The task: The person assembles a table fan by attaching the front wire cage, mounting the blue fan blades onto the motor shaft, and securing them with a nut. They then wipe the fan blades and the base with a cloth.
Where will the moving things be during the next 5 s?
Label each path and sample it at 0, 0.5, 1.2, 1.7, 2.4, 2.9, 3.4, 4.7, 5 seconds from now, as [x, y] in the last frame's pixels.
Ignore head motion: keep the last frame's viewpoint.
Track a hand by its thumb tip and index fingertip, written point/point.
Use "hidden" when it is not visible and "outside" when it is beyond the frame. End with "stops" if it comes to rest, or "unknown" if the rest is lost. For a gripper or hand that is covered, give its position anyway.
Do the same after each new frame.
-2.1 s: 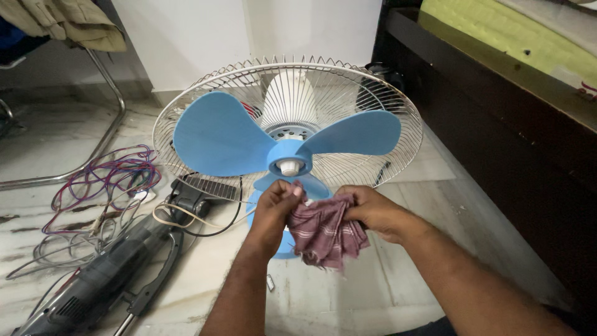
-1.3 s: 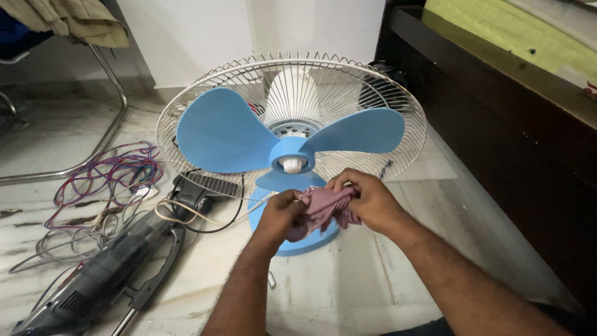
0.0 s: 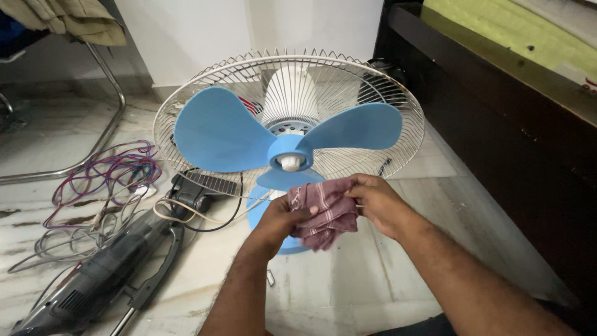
maroon checked cloth: [322, 213] [331, 221] [345, 188] [326, 178] [316, 187] [349, 183] [291, 262] [321, 203] [271, 232]
left hand: [316, 212]/[316, 202] [314, 214]/[316, 205] [303, 198]/[298, 188] [305, 185]/[270, 164] [305, 176]/[267, 154] [304, 176]/[280, 156] [268, 201]/[265, 197] [237, 193]/[238, 183] [237, 198]/[239, 187]
right hand: [348, 194]/[339, 189] [343, 193]/[333, 192] [356, 191]/[348, 186] [320, 166]/[317, 180] [312, 171]/[301, 176] [346, 171]/[336, 176] [298, 258]/[290, 249] [320, 212]/[307, 203] [269, 250]/[256, 236]

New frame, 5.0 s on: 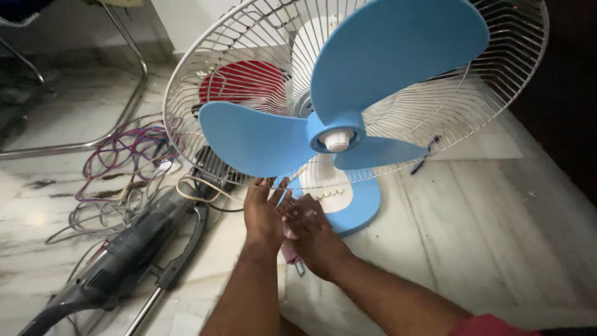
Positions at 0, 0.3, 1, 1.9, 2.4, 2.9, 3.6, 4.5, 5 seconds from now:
maroon checked cloth: [300, 222] [299, 201] [369, 186] [353, 195] [329, 207] [368, 188] [249, 197] [281, 174] [303, 218]
table fan with blue blades: [336, 133] [333, 134] [332, 135] [334, 133] [334, 133] [331, 131] [331, 131] [330, 134] [324, 128]
left hand: [264, 183]/[265, 170] [265, 186]/[266, 172] [301, 213]/[284, 199] [320, 236]/[285, 198] [318, 222]/[288, 194] [325, 198]/[312, 187] [264, 193]/[260, 181] [296, 177]/[291, 164] [331, 231]/[327, 205]
right hand: [299, 241]/[283, 225] [294, 224]/[288, 208] [360, 199]/[355, 192] [368, 216]/[346, 196] [340, 235]/[317, 219] [366, 194]/[362, 189] [350, 208]/[349, 200] [350, 221]/[356, 195] [361, 219]/[351, 199]

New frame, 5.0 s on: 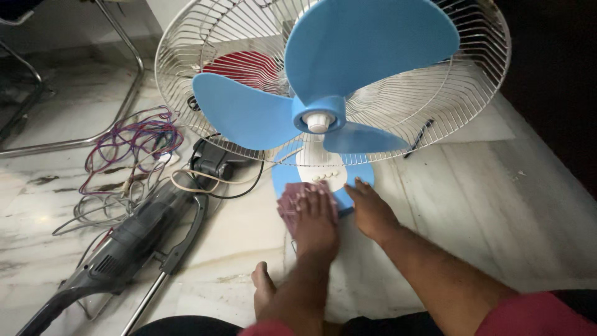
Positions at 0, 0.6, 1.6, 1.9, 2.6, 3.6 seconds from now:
maroon checked cloth: [300, 203] [285, 169] [343, 189] [378, 183] [354, 161] [340, 218]
left hand: [327, 215]/[323, 190] [300, 169]/[289, 161] [325, 176]/[349, 175] [311, 192]/[309, 184] [319, 198]/[311, 178] [343, 234]/[334, 208]
right hand: [356, 204]/[347, 185] [360, 200]/[356, 183] [339, 209]/[350, 176] [396, 174]/[386, 162] [347, 163]/[341, 158] [338, 230]/[327, 221]

